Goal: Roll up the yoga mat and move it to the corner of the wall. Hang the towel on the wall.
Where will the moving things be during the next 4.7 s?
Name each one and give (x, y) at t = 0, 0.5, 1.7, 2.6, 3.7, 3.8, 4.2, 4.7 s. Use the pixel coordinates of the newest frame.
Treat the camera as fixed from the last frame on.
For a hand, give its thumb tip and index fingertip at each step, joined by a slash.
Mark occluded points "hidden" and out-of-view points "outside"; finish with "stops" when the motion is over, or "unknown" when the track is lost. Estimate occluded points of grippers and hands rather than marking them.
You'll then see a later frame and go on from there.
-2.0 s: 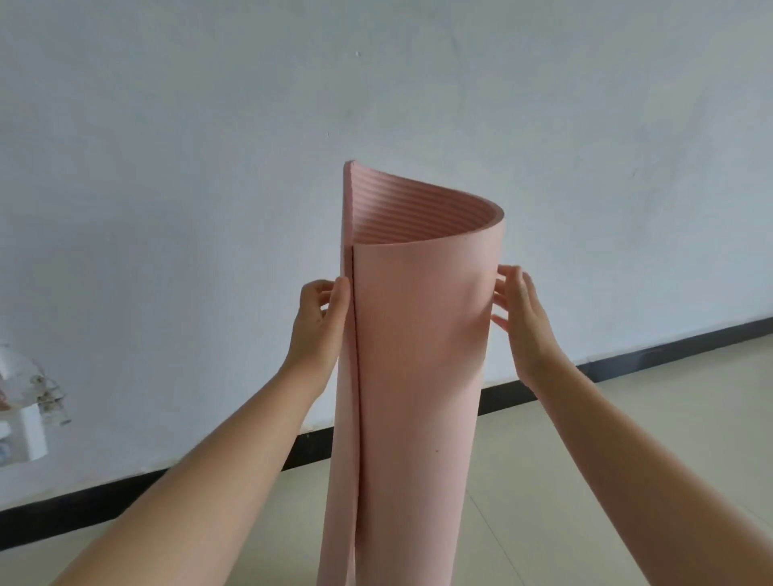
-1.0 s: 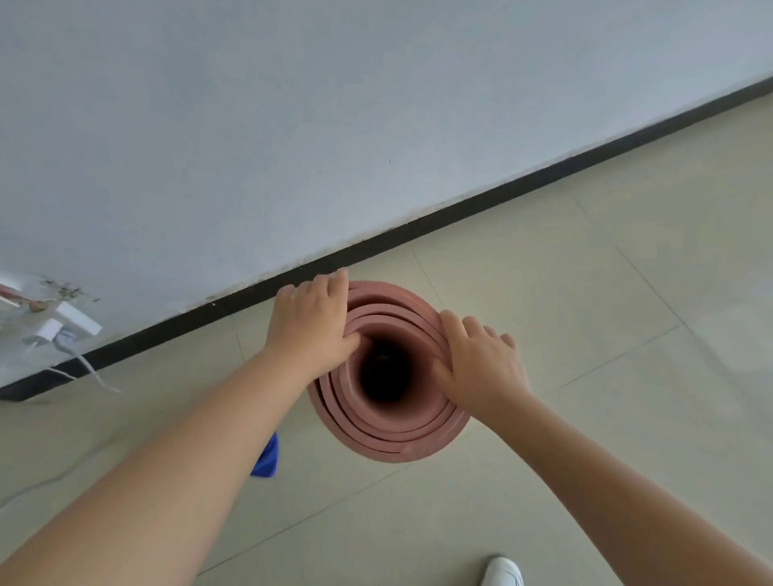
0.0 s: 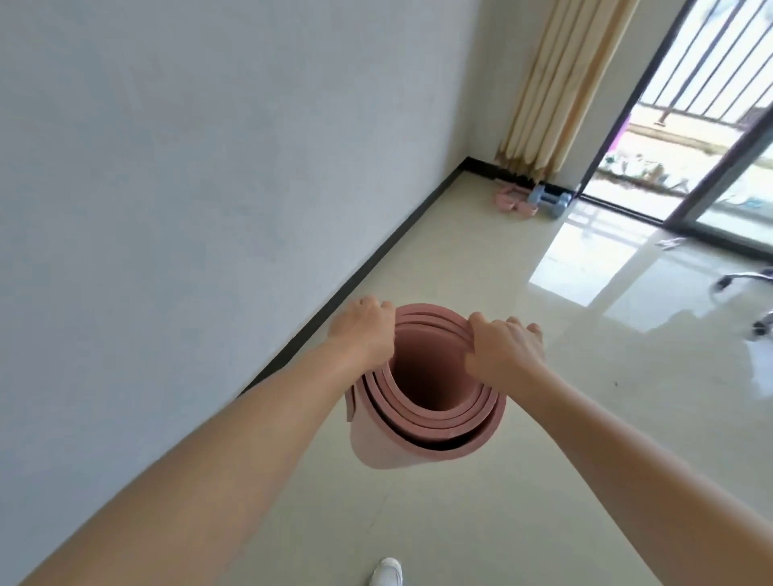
pink yoga mat: (423, 389) (529, 213) (531, 93) (497, 124) (484, 131) stops
left hand: (385, 323)/(380, 309) (520, 142)/(516, 142) (529, 55)/(522, 58) (489, 95)/(484, 95) (509, 125)/(495, 126) (527, 144)/(514, 148) (609, 225)/(605, 239) (585, 375)/(586, 409)
right hand: (475, 345)/(475, 330) (584, 158)/(583, 153) (551, 59)/(548, 57) (508, 93)/(504, 92) (503, 115)/(487, 116) (518, 136)/(501, 137) (577, 210)/(556, 217) (535, 350)/(507, 367)

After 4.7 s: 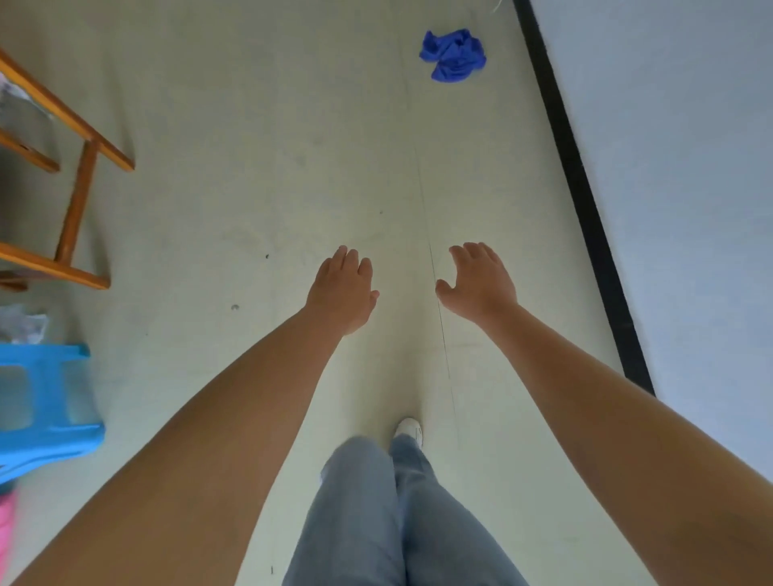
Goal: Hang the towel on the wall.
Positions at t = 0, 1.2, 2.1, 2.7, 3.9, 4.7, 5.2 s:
blue towel: (453, 56) (453, 56) (455, 57) outside (447, 175) hidden hidden
left hand: (374, 285)/(361, 252) outside (448, 40)/(445, 42) outside (596, 118)/(585, 86) unknown
right hand: (440, 280)/(455, 246) outside (470, 60)/(470, 65) outside (324, 200)/(328, 176) unknown

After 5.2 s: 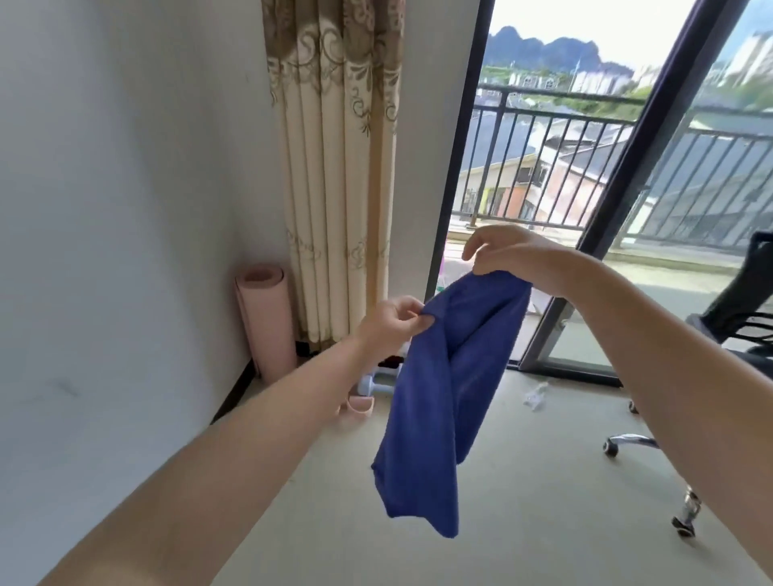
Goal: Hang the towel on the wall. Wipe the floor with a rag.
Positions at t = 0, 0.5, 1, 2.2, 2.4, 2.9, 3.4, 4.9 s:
blue towel: (444, 387) (324, 203) (180, 59) outside outside hidden hidden hidden
left hand: (432, 318)/(434, 325) (258, 123)/(261, 126) outside outside outside unknown
right hand: (471, 269)/(463, 265) (305, 133)/(309, 144) outside outside outside outside unknown

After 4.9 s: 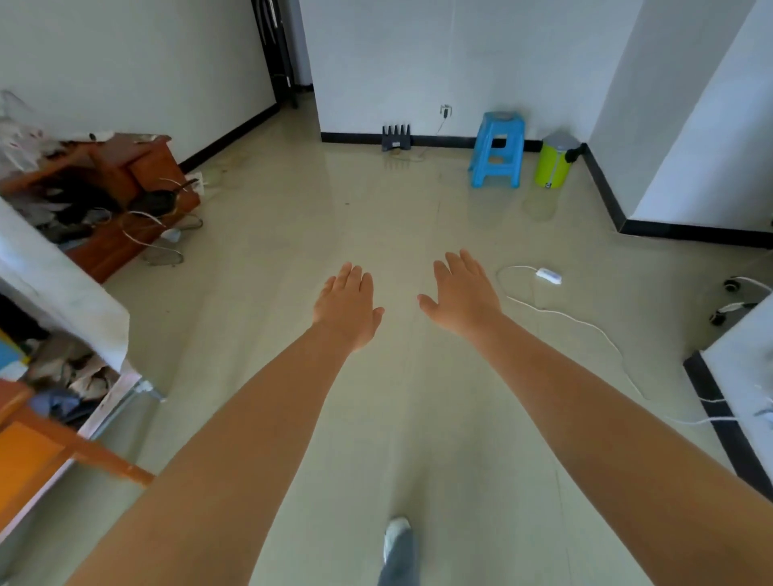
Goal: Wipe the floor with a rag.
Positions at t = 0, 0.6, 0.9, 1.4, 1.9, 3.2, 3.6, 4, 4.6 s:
small grey folded rag: (502, 116) (502, 116) (502, 116) (502, 116) (502, 116) (502, 115) (502, 113) (497, 101) (459, 103)
left hand: (379, 300)/(364, 261) (413, 145)/(405, 129) (430, 104)/(423, 92) (458, 72)/(453, 64) (484, 66)/(480, 61) (495, 124)/(497, 122) (495, 117)/(496, 121) (491, 101)/(492, 106) (455, 104)/(454, 108)
right hand: (421, 290)/(437, 255) (433, 147)/(441, 135) (449, 105)/(456, 96) (474, 75)/(481, 70) (499, 70)/(505, 67) (509, 119)/(508, 123) (508, 117)/(508, 121) (504, 103)/(505, 108) (458, 100)/(455, 104)

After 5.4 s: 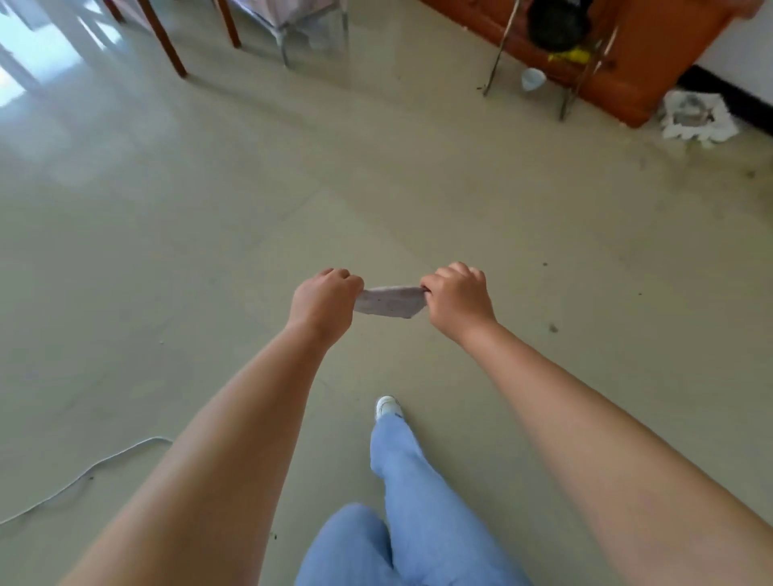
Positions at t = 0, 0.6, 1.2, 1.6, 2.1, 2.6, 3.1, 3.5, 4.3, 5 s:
small grey folded rag: (391, 301) (101, 51) outside outside outside outside outside outside outside outside
left hand: (339, 291)/(352, 289) (34, 37)/(60, 45) outside outside outside outside outside outside outside outside
right hand: (434, 289)/(425, 286) (118, 14)/(120, 22) outside outside outside outside outside outside outside outside

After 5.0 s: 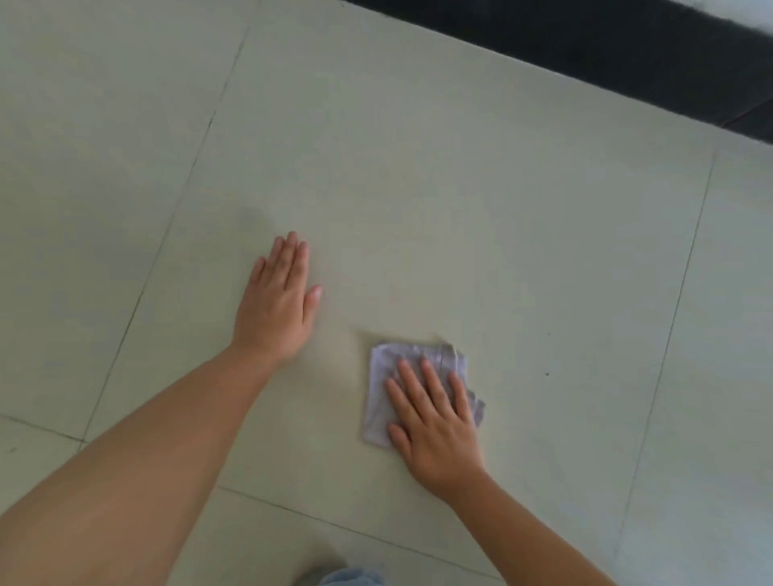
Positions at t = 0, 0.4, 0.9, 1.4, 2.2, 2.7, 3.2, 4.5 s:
small grey folded rag: (419, 394) (424, 175) (390, 145) (464, 190) (290, 288) (479, 400) (668, 423) (638, 167)
left hand: (311, 288)/(288, 267) (276, 282)/(246, 256) (227, 284)/(205, 263) (221, 277)/(199, 244) (144, 359)/(111, 334) (358, 343)/(347, 309) (474, 281)/(449, 237) (462, 276)/(452, 234)
right hand: (395, 403)/(394, 358) (393, 183)/(410, 144) (361, 151)/(382, 114) (432, 191)/(456, 163) (264, 305)/(266, 258) (449, 410)/(453, 376) (634, 407)/(665, 381) (606, 164)/(630, 133)

